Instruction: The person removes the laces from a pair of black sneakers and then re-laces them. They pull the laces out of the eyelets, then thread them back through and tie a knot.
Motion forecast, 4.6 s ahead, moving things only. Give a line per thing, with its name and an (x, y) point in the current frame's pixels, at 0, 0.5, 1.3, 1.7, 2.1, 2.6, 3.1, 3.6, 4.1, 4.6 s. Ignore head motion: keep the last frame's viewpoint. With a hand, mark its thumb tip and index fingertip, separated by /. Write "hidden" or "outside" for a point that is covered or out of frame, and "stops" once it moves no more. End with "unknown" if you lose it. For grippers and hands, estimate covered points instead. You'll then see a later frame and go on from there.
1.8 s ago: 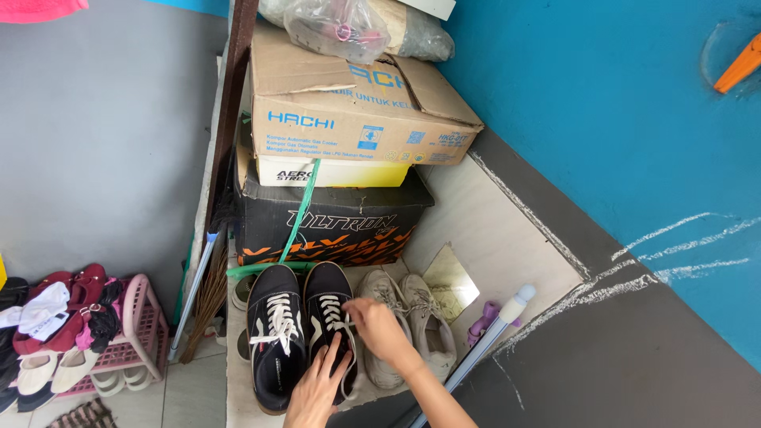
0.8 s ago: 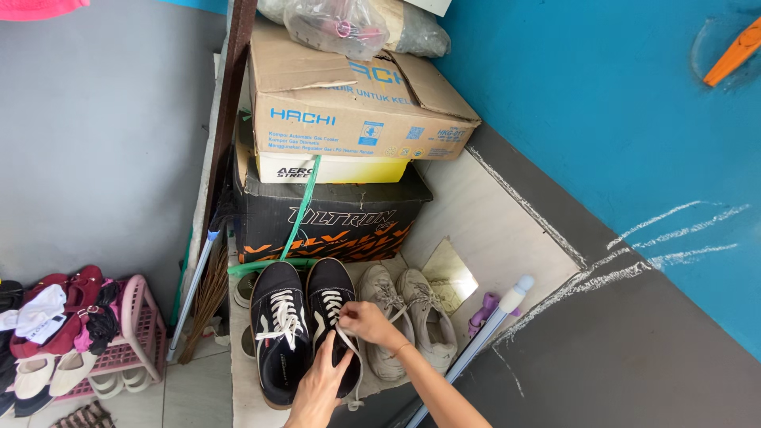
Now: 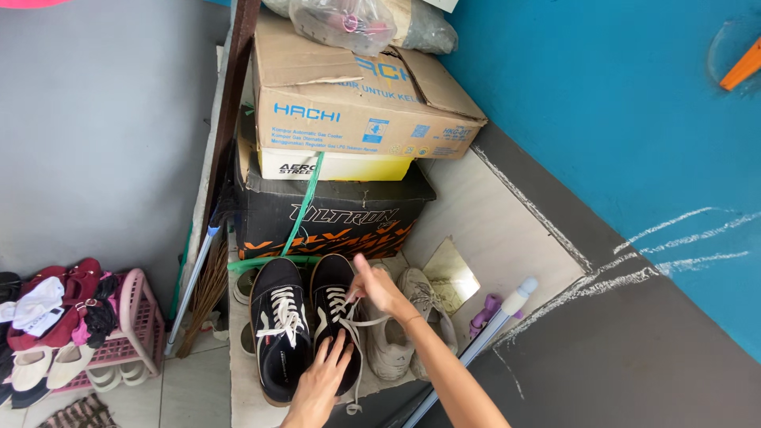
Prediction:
left hand: (334, 400)/(350, 345) (335, 400)/(349, 343) (332, 347)/(352, 333) (331, 356)/(349, 342) (334, 358)/(349, 336) (335, 331)/(325, 325) (329, 302)/(329, 304) (316, 315)/(309, 307) (328, 274)/(324, 289) (336, 276)/(327, 282)
right hand: (361, 259)/(353, 299) (372, 266)/(387, 283) (369, 255)/(380, 254) (397, 239)/(423, 247) (343, 312)/(339, 305) (354, 291)/(356, 288) (349, 332)/(351, 324) (350, 340)/(350, 330) stops

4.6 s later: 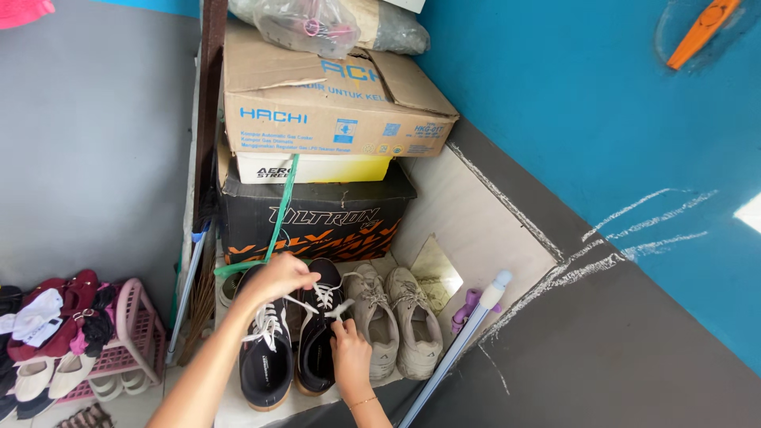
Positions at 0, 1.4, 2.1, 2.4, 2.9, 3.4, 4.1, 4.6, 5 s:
black sneaker with white side stripe: (319, 326) (316, 320) (320, 321) (322, 318) stops
white shoelace: (319, 300) (309, 294) (322, 316) (315, 302) (321, 300) (319, 296) (323, 288) (326, 284) (330, 285)
left hand: (318, 276)/(311, 282) (323, 346)/(323, 328) (313, 327)/(319, 306) (314, 297)/(315, 297) (315, 293)/(315, 294) (316, 296)/(312, 297) (319, 302)/(316, 296) (321, 307)/(314, 301) (319, 307)/(315, 303)
right hand: (333, 340)/(334, 329) (315, 301)/(321, 293) (362, 348)/(338, 350) (336, 298)/(332, 291) (327, 295)/(328, 293) (327, 297)/(332, 291) (326, 288)/(330, 269) (334, 268)/(346, 257) (341, 255)/(354, 252)

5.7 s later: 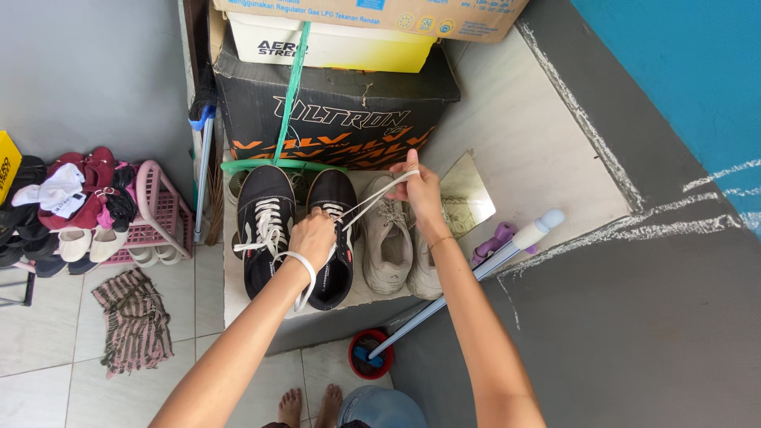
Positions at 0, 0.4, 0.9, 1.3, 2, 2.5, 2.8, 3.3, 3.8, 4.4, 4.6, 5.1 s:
black sneaker with white side stripe: (331, 238) (331, 241) (329, 242) (335, 242) (334, 246) (333, 246) (333, 246) (334, 247) (332, 250) stops
left hand: (329, 231)/(324, 224) (328, 229)/(322, 223) (329, 229)/(321, 222) (327, 245)/(325, 240) (326, 260)/(327, 241) (319, 260)/(323, 238) (318, 263)/(324, 240) (329, 268)/(325, 248) (329, 270)/(323, 250) (333, 267)/(320, 245) (328, 246)/(321, 247) (334, 229)/(322, 239)
right hand: (413, 149)/(390, 174) (416, 157)/(401, 199) (435, 174)/(448, 165) (362, 210)/(360, 199) (336, 223)/(338, 221) (335, 210)/(338, 210) (369, 164)/(360, 156) (375, 176)/(383, 176) (359, 178)/(360, 180) (324, 187)/(311, 170) (363, 208)/(355, 205) (343, 225)/(340, 219)

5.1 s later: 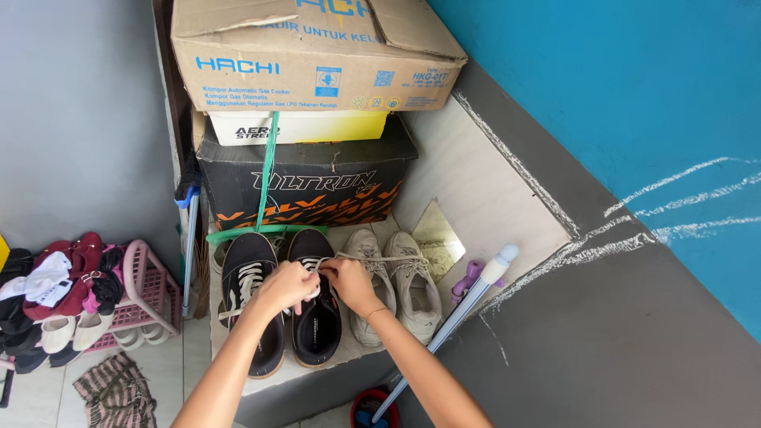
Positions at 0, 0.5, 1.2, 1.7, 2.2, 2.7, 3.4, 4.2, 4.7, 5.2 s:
white shoelace: (313, 266) (313, 274) (329, 272) (328, 271) (331, 267) (326, 262) (325, 266) (330, 264) (340, 266) (331, 273)
left hand: (317, 277)/(308, 288) (334, 312)/(320, 283) (342, 322)/(335, 279) (336, 316)/(328, 281) (337, 314)/(329, 282) (333, 316)/(316, 286) (339, 314)/(316, 285) (325, 272)/(315, 265) (354, 253)/(355, 260) (332, 250)/(329, 247)
right hand: (325, 272)/(323, 267) (318, 266)/(324, 275) (350, 237)/(341, 272) (352, 222)/(345, 265) (342, 251)/(352, 254) (338, 221)/(340, 233) (358, 182)/(368, 174) (355, 267)/(361, 262) (341, 317)/(345, 282) (343, 321)/(342, 289)

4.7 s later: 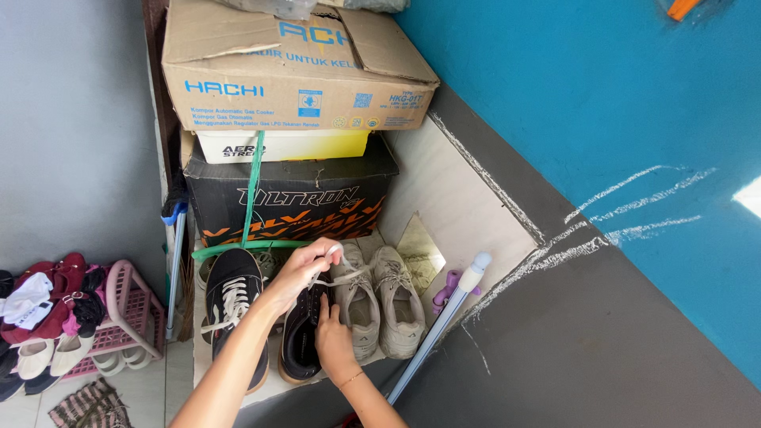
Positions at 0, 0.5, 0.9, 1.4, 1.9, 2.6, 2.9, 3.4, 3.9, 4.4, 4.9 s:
white shoelace: (321, 276) (314, 283) (314, 287) (311, 285) (304, 285) (298, 286) (294, 286) (287, 288) (282, 289) (286, 297) (290, 296)
left hand: (334, 263)/(335, 269) (314, 261)/(312, 259) (297, 290)/(297, 289) (300, 286)/(296, 291) (294, 257)/(290, 295) (299, 251)/(289, 294) (253, 259)/(292, 260) (201, 269)/(209, 278) (155, 263)/(149, 249) (312, 324)/(286, 310) (312, 327)/(283, 290)
right hand: (325, 328)/(328, 294) (327, 333)/(326, 301) (330, 338)/(330, 302) (317, 329)/(325, 300) (317, 338)/(318, 302) (319, 338)/(321, 302) (318, 335)/(319, 302) (318, 337)/(319, 303) (314, 315)/(319, 300) (302, 297)/(299, 301) (301, 301)/(300, 284)

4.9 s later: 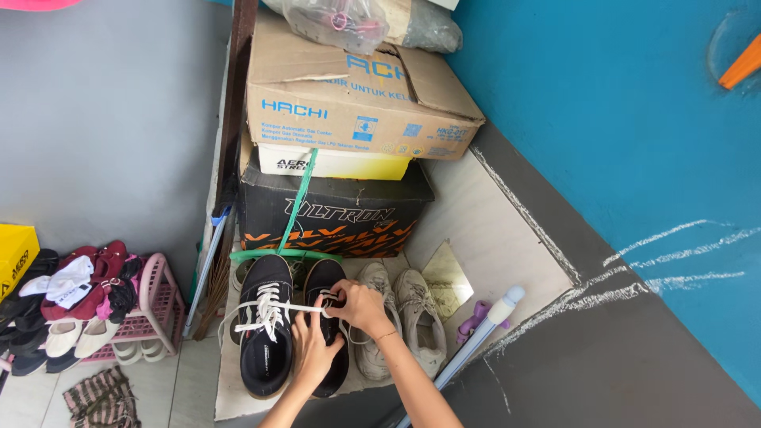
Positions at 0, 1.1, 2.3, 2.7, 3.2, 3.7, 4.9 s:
white shoelace: (322, 304) (326, 305) (331, 291) (330, 291) (326, 290) (323, 292) (328, 288)
right hand: (333, 310)/(333, 294) (322, 285)/(323, 290) (395, 208)/(376, 224) (413, 183)/(402, 174) (317, 255)/(318, 235) (338, 287)/(335, 284) (352, 227)/(366, 245)

